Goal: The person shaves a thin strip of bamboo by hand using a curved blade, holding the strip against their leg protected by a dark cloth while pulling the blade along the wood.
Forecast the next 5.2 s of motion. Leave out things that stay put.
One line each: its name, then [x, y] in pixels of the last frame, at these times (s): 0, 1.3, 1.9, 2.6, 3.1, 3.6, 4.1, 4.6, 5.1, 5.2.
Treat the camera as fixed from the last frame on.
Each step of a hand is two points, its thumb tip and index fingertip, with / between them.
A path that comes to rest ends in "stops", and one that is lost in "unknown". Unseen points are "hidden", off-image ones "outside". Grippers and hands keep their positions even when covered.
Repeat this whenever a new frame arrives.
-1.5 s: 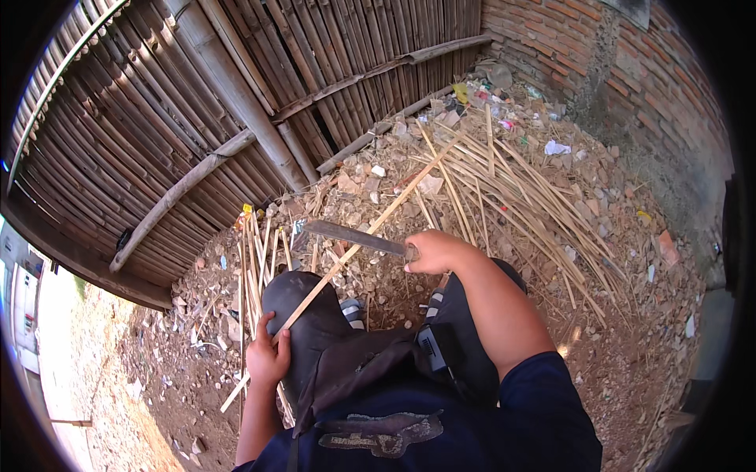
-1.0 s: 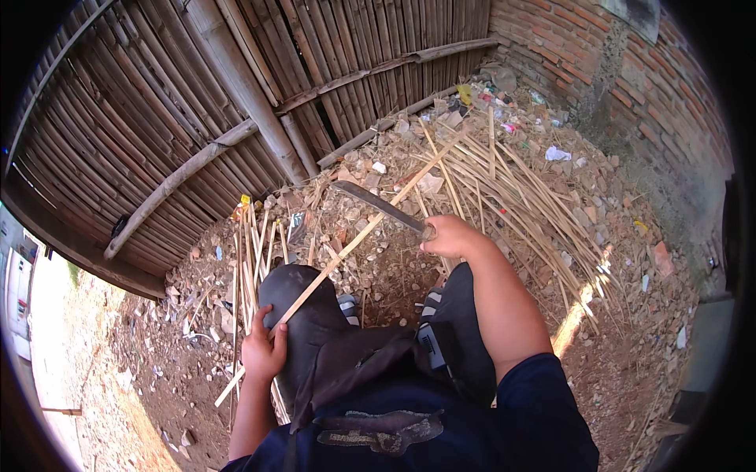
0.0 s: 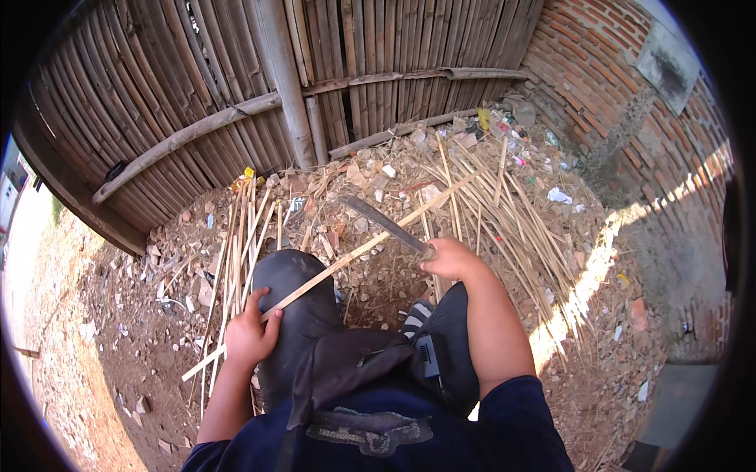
curved metal blade: [389, 224] [387, 225] [375, 233] [377, 230] [377, 231] [377, 231] [378, 231] [375, 230] [368, 236] [370, 237]

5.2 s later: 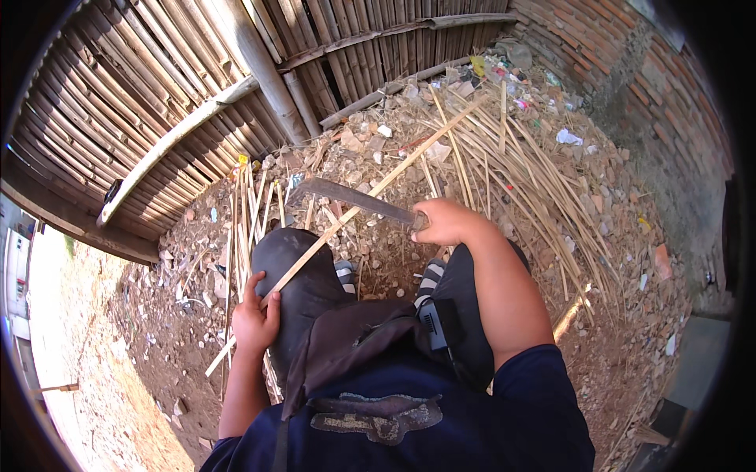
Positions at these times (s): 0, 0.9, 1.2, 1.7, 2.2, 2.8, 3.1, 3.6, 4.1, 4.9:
curved metal blade: [365, 202] [369, 200] [377, 191] [366, 204] stops

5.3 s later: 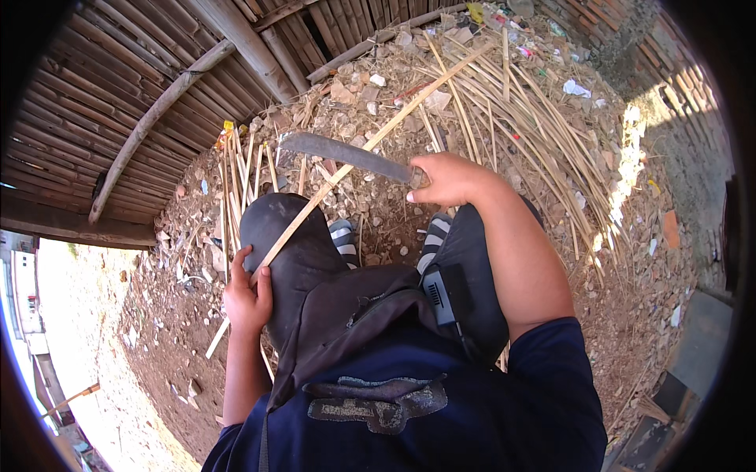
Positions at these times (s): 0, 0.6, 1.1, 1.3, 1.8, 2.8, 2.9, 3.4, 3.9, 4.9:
curved metal blade: [354, 157] [382, 130] [372, 148] [355, 158] [360, 157] [363, 150] [364, 150] [361, 148] [364, 154] [374, 145]
right hand: [410, 201]/[413, 175] [427, 180]/[429, 153] [421, 190]/[423, 165] [416, 199]/[414, 173] [416, 199]/[416, 174] [416, 193]/[419, 169] [415, 194]/[420, 169] [413, 193]/[416, 168] [425, 190]/[427, 170] [427, 185]/[428, 167]

